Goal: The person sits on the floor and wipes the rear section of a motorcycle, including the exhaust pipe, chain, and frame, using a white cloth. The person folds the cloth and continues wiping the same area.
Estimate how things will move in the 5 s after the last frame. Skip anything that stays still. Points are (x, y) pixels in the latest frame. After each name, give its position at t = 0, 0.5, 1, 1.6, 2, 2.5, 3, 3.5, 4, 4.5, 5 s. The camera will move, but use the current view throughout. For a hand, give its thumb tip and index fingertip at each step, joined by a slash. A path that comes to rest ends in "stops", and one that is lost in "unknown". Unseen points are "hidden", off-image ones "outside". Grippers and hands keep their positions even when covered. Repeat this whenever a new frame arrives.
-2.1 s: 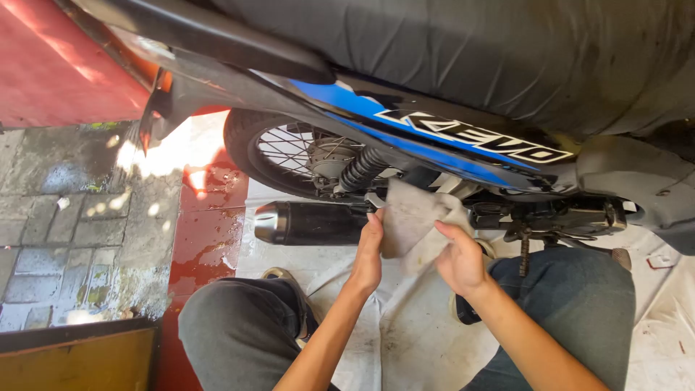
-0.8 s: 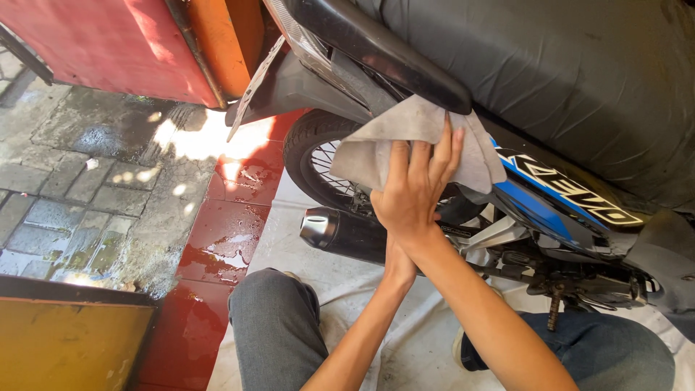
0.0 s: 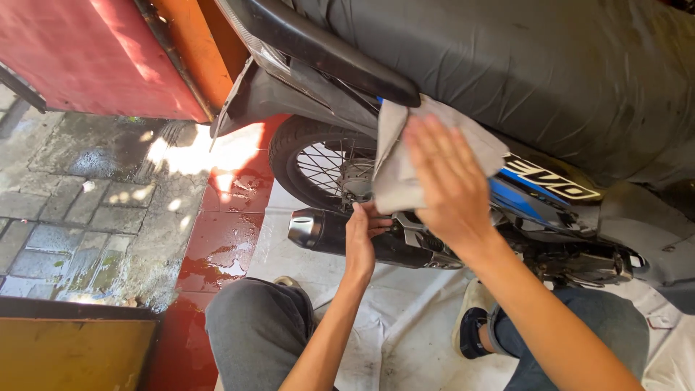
white cloth: (429, 150) (570, 221) (532, 295) (470, 276) (468, 289) (447, 301) (620, 270) (423, 224) (424, 274) (318, 214) (354, 238)
left hand: (356, 204)/(383, 204) (371, 212)/(394, 214) (402, 210)/(413, 207) (406, 212)/(415, 212) (409, 211)/(418, 211) (413, 211)/(420, 209) (424, 216)/(417, 192) (403, 215)/(409, 203) (419, 232)/(433, 253) (328, 212)/(311, 206) (375, 267)/(368, 221)
right hand: (419, 163)/(405, 133) (584, 243)/(594, 209) (561, 268)/(509, 253) (488, 263)/(470, 260) (478, 272)/(463, 272) (475, 271)/(446, 276) (580, 264)/(585, 256) (423, 256)/(397, 216) (441, 235)/(416, 243) (473, 232)/(459, 221) (453, 242)/(444, 230)

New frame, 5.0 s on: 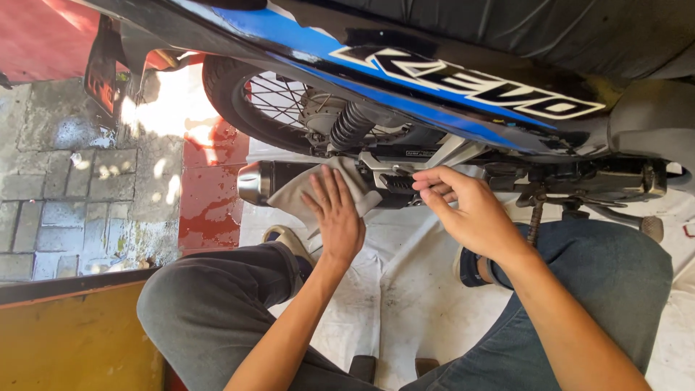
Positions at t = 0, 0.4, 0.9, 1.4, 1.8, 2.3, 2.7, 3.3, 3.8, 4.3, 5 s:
white cloth: (324, 191) (367, 199) (377, 209) (392, 212) (380, 218) (372, 197) (370, 187) (348, 187) (338, 144) (349, 167) (411, 209)
black rubber folding footpeg: (399, 184) (399, 184) (399, 184) (399, 184) (399, 184) (399, 184) (403, 192) (419, 218) stops
left hand: (353, 219)/(336, 170) (390, 218)/(370, 185) (353, 185)/(376, 184) (365, 176)/(391, 178) (363, 200)/(378, 200) (348, 169)/(372, 172) (369, 157)/(379, 188) (330, 176)/(345, 182) (332, 122)/(340, 135) (342, 153)/(351, 157) (401, 183)/(391, 168)
right hand: (423, 191)/(413, 177) (424, 187)/(414, 177) (425, 194)/(414, 180) (416, 199)/(410, 175) (412, 185)/(405, 166) (430, 193)/(420, 180) (428, 190)/(418, 179) (439, 188)/(428, 175) (426, 210)/(415, 194) (429, 198)/(418, 187) (407, 208)/(404, 205)

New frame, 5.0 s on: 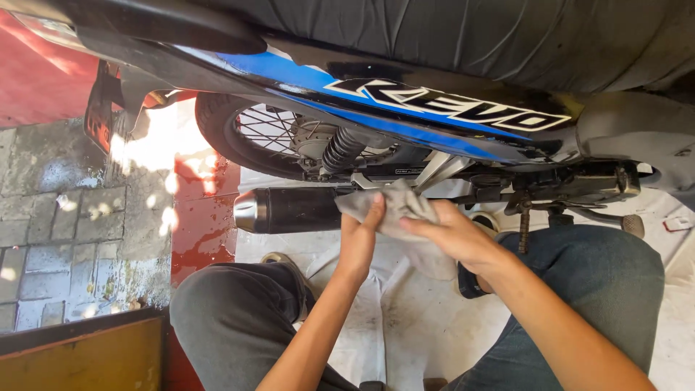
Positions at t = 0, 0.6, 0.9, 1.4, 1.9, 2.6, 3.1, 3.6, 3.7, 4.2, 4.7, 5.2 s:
white cloth: (400, 219) (455, 220) (434, 218) (474, 214) (467, 215) (461, 213) (459, 214) (461, 218) (458, 216) (452, 211) (418, 205) (378, 264)
black rubber folding footpeg: (408, 227) (408, 227) (400, 229) (388, 206) (390, 199) stops
left hand: (387, 196)/(377, 184) (388, 221)/(387, 223) (391, 222)/(403, 231) (370, 201)/(382, 218) (368, 190)/(384, 210) (383, 202)/(376, 183) (383, 200)/(378, 182) (381, 201)/(380, 179) (382, 202)/(379, 180) (380, 196)/(379, 180) (384, 209)/(374, 186) (348, 195)/(354, 185)
right hand: (395, 218)/(392, 216) (460, 212)/(463, 205) (440, 213)/(442, 205) (472, 208)/(480, 195) (466, 208)/(474, 198) (458, 209)/(464, 197) (459, 210)/(467, 198) (460, 211)/(465, 200) (457, 211)/(463, 200) (448, 211)/(454, 199) (411, 217)/(403, 212) (392, 235)/(385, 235)

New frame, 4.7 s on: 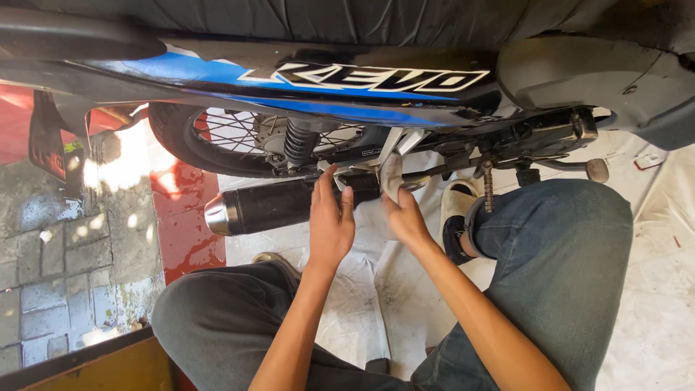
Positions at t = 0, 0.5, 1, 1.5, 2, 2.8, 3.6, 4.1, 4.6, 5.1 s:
white cloth: (391, 179) (354, 243) (366, 188) (410, 197) (380, 198) (360, 226) (387, 199) (380, 206) (382, 184) (378, 199)
left hand: (347, 187)/(336, 166) (308, 179)/(318, 168) (312, 181)/(324, 168) (313, 180)/(325, 169) (314, 182)/(328, 172) (320, 180)/(330, 173) (341, 175)/(348, 178) (337, 175)/(346, 179) (331, 185)/(336, 176) (314, 183)/(340, 182)
right hand: (384, 192)/(377, 189) (364, 213)/(358, 214) (363, 205)/(361, 205) (417, 190)/(425, 181) (380, 196)/(371, 199) (369, 211)/(362, 205) (385, 192)/(386, 185) (382, 193)/(386, 187) (377, 201)/(375, 197) (365, 217)/(362, 204)

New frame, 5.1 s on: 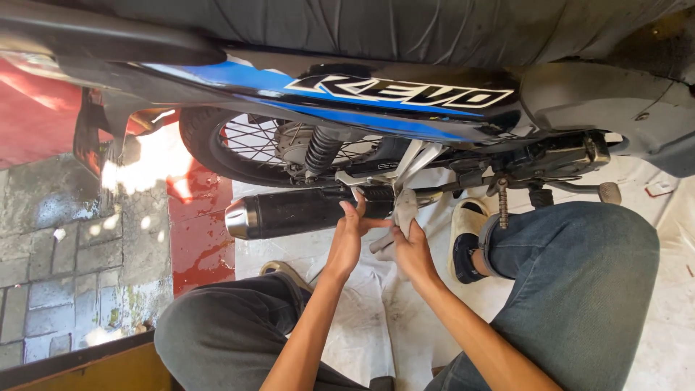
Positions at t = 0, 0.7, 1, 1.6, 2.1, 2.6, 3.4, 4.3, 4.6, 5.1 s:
white cloth: (400, 217) (362, 268) (367, 232) (400, 241) (371, 234) (371, 234) (418, 204) (390, 214) stops
left hand: (344, 198)/(365, 198) (357, 211)/(354, 194) (345, 202)/(330, 181) (343, 198)/(341, 179) (356, 216)/(357, 194) (363, 210)/(356, 192) (384, 217)/(357, 193) (356, 204)/(355, 194) (363, 202)/(354, 195) (363, 201)/(356, 195)
right hand: (386, 234)/(383, 221) (363, 248)/(363, 238) (361, 218)/(359, 211) (399, 226)/(403, 220) (367, 219)/(363, 214) (365, 222)/(359, 216) (411, 208)/(417, 206) (379, 230)/(376, 232) stops

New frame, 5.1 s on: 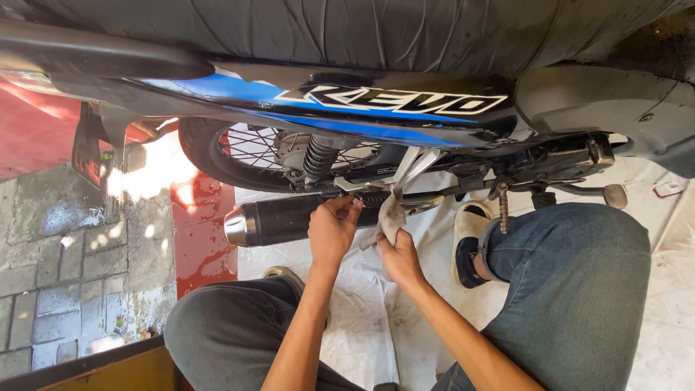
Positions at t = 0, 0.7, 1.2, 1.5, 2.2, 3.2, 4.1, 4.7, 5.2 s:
white cloth: (390, 217) (387, 218) (388, 220) (388, 221) (388, 219) (416, 214) (386, 211) stops
left hand: (360, 206)/(353, 200) (360, 206)/(350, 200) (361, 209)/(355, 202) (360, 211)/(354, 203) (355, 212)/(355, 201) (357, 229)/(354, 193) (361, 226)/(354, 196) stops
right hand: (375, 234)/(374, 239) (376, 236)/(376, 243) (378, 237)/(380, 247) (377, 239)/(379, 249) (378, 235)/(382, 244) (401, 210)/(408, 204) (377, 232)/(376, 236) (376, 232)/(376, 237) (382, 232)/(381, 237)

